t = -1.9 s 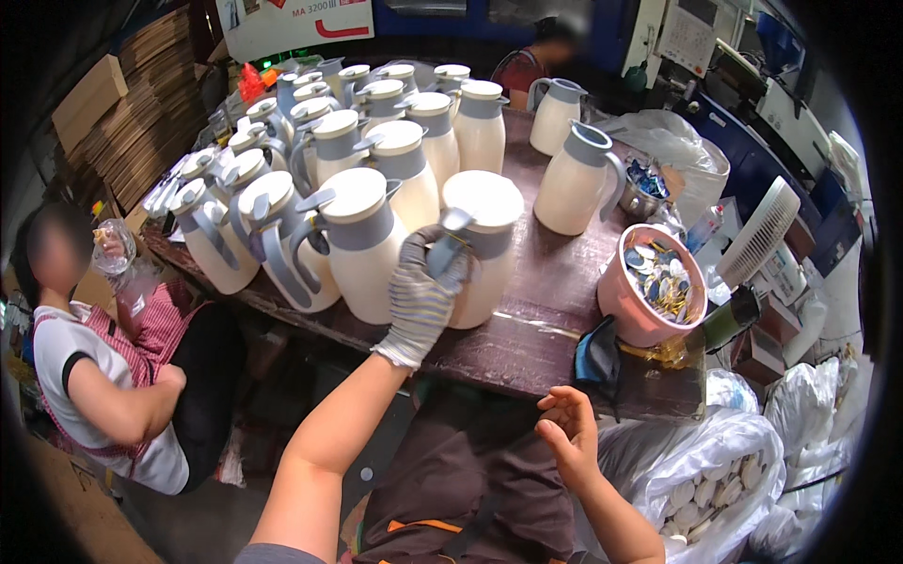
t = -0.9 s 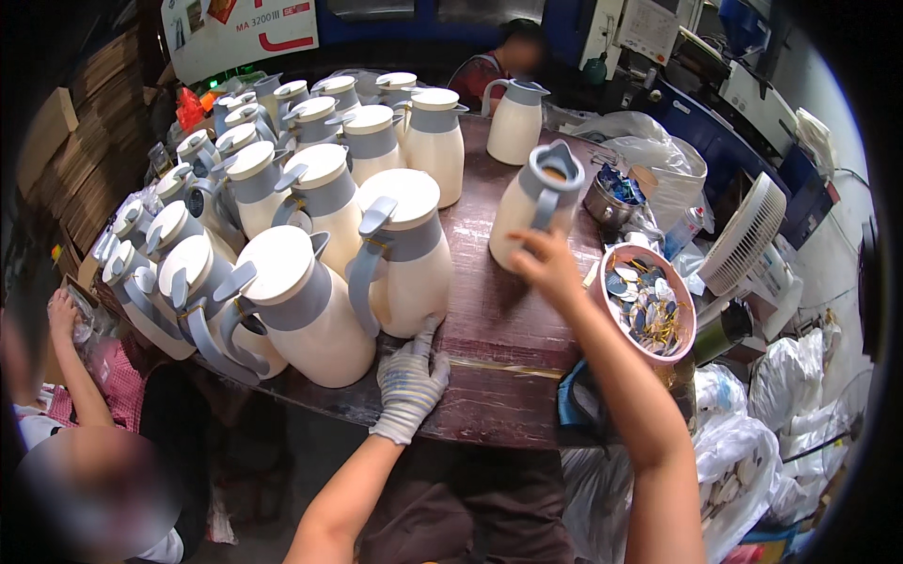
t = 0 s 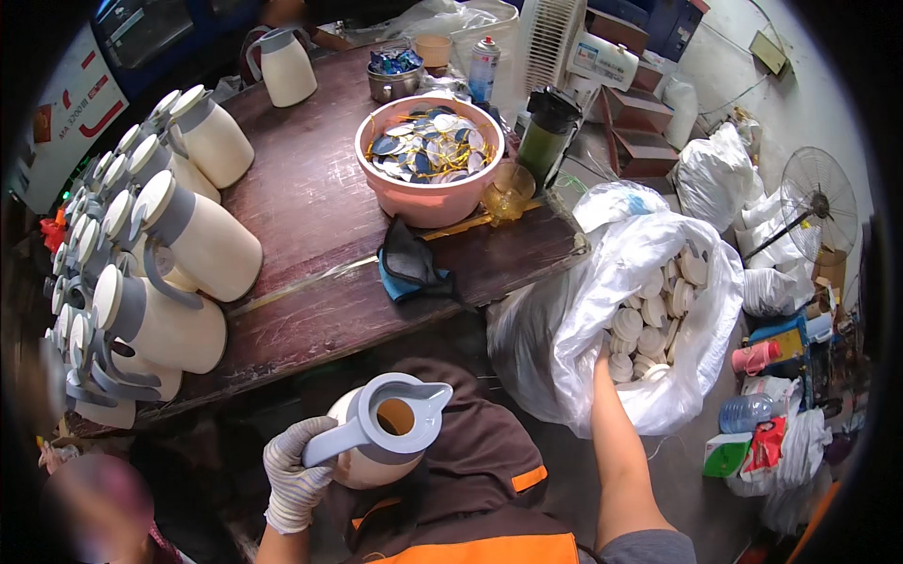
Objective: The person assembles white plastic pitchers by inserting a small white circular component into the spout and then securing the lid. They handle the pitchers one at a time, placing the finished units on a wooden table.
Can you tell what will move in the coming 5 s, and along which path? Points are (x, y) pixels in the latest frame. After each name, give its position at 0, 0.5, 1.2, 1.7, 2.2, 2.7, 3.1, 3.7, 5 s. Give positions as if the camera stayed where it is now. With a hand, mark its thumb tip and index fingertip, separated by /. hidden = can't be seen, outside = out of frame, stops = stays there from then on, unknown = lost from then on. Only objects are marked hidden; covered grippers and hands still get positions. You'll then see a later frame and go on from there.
white pitcher with grey handle: (381, 434) (388, 441) (374, 445) (370, 444) (376, 438) (369, 449) (364, 451) (370, 439) (359, 456)
white lid with grey lever: hidden hidden hidden hidden (625, 329) (411, 405) (409, 412) (424, 360) (397, 418)
left hand: (338, 451)/(329, 429) (369, 457)/(358, 427) (367, 446)/(360, 424) (364, 453)/(358, 420) (365, 449)/(359, 423) (377, 453)/(367, 426) (370, 454)/(361, 422) (428, 449)/(413, 416) (360, 426)/(354, 401)
right hand: (592, 327)/(595, 330) (628, 330)/(625, 335) (646, 325)/(644, 324) (593, 305)/(598, 307) (640, 315)/(632, 318) (429, 453)/(397, 401) (413, 451)/(374, 401) (409, 389)/(405, 334) (419, 472)/(377, 420)

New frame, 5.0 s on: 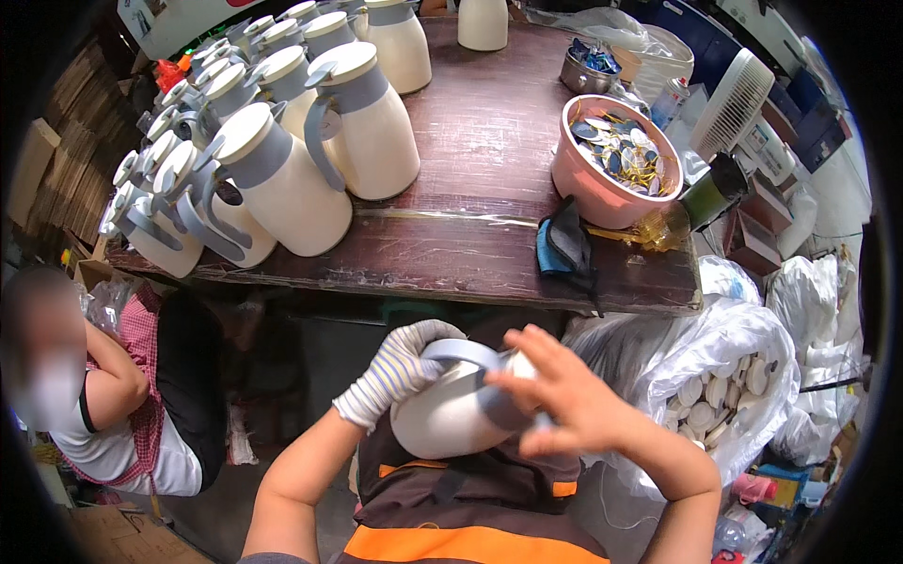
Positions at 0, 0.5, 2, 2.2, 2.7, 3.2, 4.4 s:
white pitcher with grey handle: (459, 403) (484, 390) (457, 351) (460, 355) (455, 349) (452, 361) (426, 386)
white lid with grey lever: (525, 381) (527, 346) (459, 267) (469, 268) (464, 260) (470, 274) (430, 319)
round blue tag with gold string: hidden hidden (525, 270) (467, 346) (455, 338) (540, 270) (485, 378)
left hand: (463, 374)/(467, 347) (500, 436)/(511, 419) (416, 324)/(441, 323) (441, 344)/(441, 331) (438, 356)/(442, 333) (437, 362)/(437, 357) (408, 370)/(394, 343)
right hand: (518, 441)/(499, 375) (506, 386)/(508, 303) (536, 272)/(543, 289) (467, 352)/(478, 356) (471, 355)/(447, 318) (531, 295)/(541, 291) (483, 393)/(493, 389)

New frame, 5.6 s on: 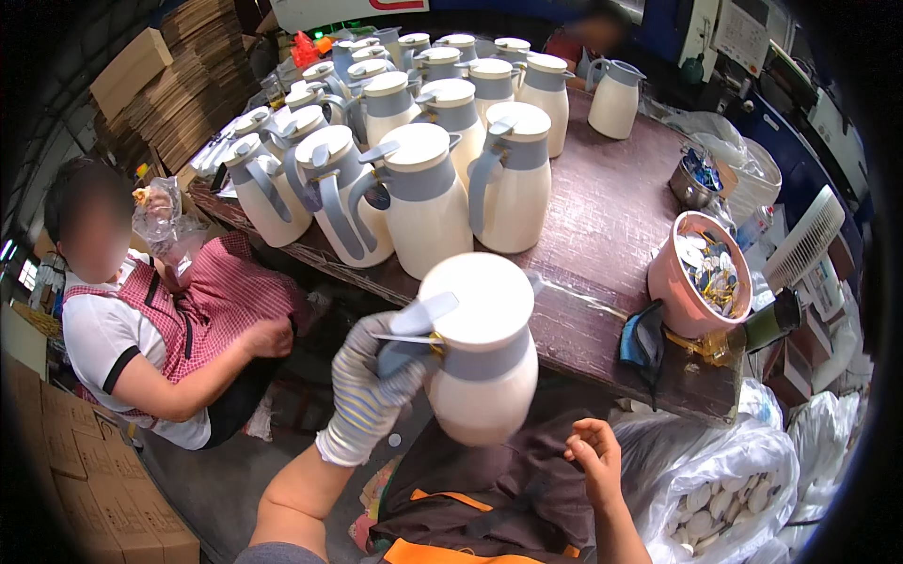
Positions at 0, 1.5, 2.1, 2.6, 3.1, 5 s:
white pitcher with grey handle: (480, 352) (410, 215) stops
white lid with grey lever: (476, 298) (393, 156) stops
left hand: (430, 360)/(410, 321) (478, 307)/(473, 275) (451, 299)/(443, 283) (451, 290)/(445, 284) (571, 272)/(573, 241) (526, 263)/(524, 255)
right hand: (573, 443)/(575, 427) (570, 426)/(569, 418) (574, 429)/(570, 426) (572, 431)/(568, 428) (572, 425)/(567, 423) (589, 417)/(576, 432)

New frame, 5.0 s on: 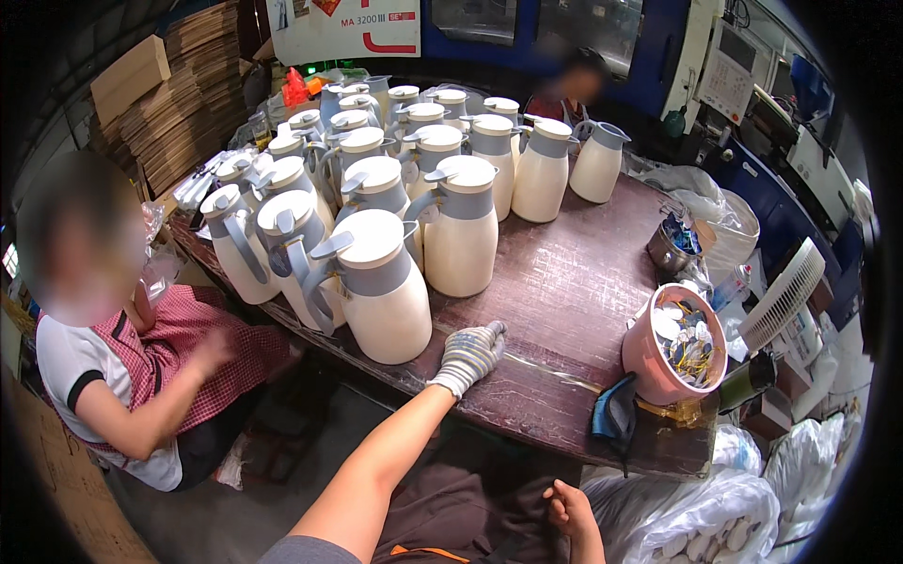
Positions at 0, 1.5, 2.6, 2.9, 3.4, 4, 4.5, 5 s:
white pitcher with grey handle: (597, 162) (597, 162) (545, 516) (559, 527) (552, 534) (489, 539) (502, 525) (514, 516)
white lid with grey lever: hidden hidden hidden (644, 554) (579, 524) outside (573, 521) (576, 486)
left hand: (501, 337)/(500, 328) (502, 335)/(500, 329) (498, 495)/(507, 475) (499, 509)/(513, 494) (519, 539)/(528, 514) (535, 492)/(541, 480) (513, 504)/(525, 480) (525, 503)/(526, 482)
right hand: (560, 483)/(547, 497) (659, 284)/(685, 254) (673, 546)/(679, 545) (631, 549)/(651, 548) (554, 553)/(598, 523) outside/(501, 546) (553, 539)/(562, 489) (575, 501)/(588, 481)

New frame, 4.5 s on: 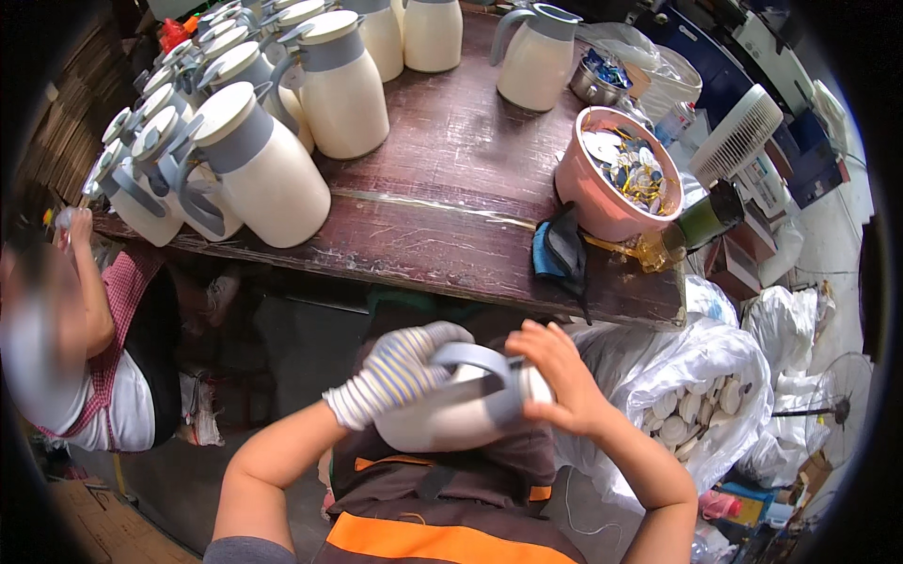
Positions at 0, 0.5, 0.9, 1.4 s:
white pitcher with grey handle: (451, 403) (464, 390) (430, 424) (473, 376)
white lid with grey lever: (538, 386) (531, 342) (498, 431) (514, 324)
left hand: (463, 375)/(471, 343) (473, 372)/(469, 345) (465, 351)/(472, 341) (495, 428)/(507, 404)
right hand: (518, 413)/(513, 347) (533, 360)/(545, 334) (477, 518)/(443, 452) (512, 340)/(505, 286)

